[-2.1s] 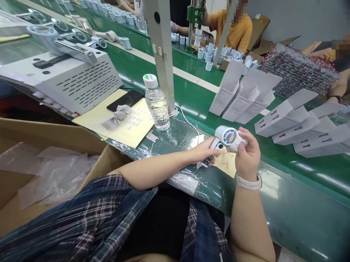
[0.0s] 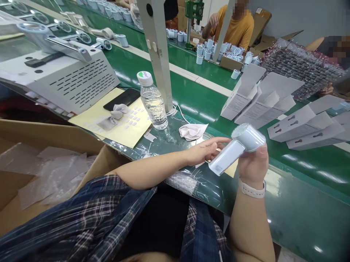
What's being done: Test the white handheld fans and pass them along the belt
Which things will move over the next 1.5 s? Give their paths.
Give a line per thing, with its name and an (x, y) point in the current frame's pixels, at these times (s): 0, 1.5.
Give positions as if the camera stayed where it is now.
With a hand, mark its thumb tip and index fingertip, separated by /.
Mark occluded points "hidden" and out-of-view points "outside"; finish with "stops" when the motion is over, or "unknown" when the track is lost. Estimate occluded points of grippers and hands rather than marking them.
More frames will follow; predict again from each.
white handheld fan: (237, 148) (252, 156)
left hand: (220, 146)/(230, 142) (225, 166)/(227, 147)

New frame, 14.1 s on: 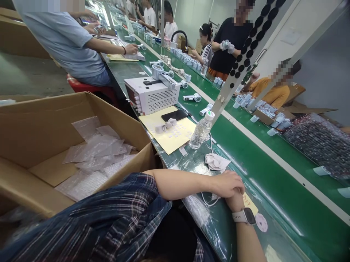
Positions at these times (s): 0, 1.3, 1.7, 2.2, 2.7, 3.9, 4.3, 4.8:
crumpled grey rag: (171, 124) (171, 124) (171, 124) (171, 124) (179, 123) hidden (154, 115) (154, 115)
left hand: (231, 189)/(241, 194) (226, 221)/(236, 220) (186, 152)/(194, 146) (166, 124)/(166, 124) (181, 127)/(178, 124) (159, 116)/(163, 111) (172, 109)/(174, 105) (241, 155)/(243, 156)

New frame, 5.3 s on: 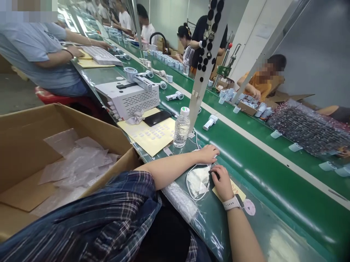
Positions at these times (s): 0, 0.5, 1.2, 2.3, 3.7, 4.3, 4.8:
white charging cable: (189, 186) (190, 188) (196, 187) (197, 185) (194, 184) (193, 182) (192, 179)
left hand: (215, 160)/(218, 155) (217, 161)/(219, 156) (217, 162)/(220, 157) (217, 164)/(221, 159) (216, 164)/(218, 157) (215, 163)/(220, 158) (228, 158)/(231, 154)
right hand: (212, 172)/(209, 173) (214, 187)/(217, 195) (217, 185)/(218, 186) (217, 180)/(217, 180) (215, 181)/(213, 179) (214, 182)/(212, 180) (213, 177)/(211, 176)

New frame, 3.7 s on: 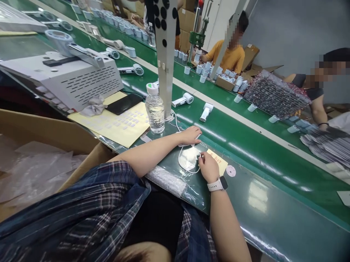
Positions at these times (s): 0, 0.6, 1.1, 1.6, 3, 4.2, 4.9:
white handheld fan: (207, 111) (207, 111) (207, 111) (209, 112) (211, 118) (204, 127) (204, 127)
white handheld fan: (183, 100) (183, 100) (183, 100) (183, 100) (205, 110) (196, 125) (196, 128)
left hand: (200, 142)/(201, 136) (199, 141)/(203, 136) (211, 135)/(213, 130) (208, 121)/(205, 112) (212, 125)/(208, 119) (186, 112)/(198, 128) (183, 120)/(198, 134)
right hand: (201, 157)/(199, 156) (200, 158)/(198, 157) (198, 154)/(197, 154) (198, 154)/(197, 153) (198, 153)/(197, 153) (195, 154)/(192, 157) (195, 155)/(192, 162)

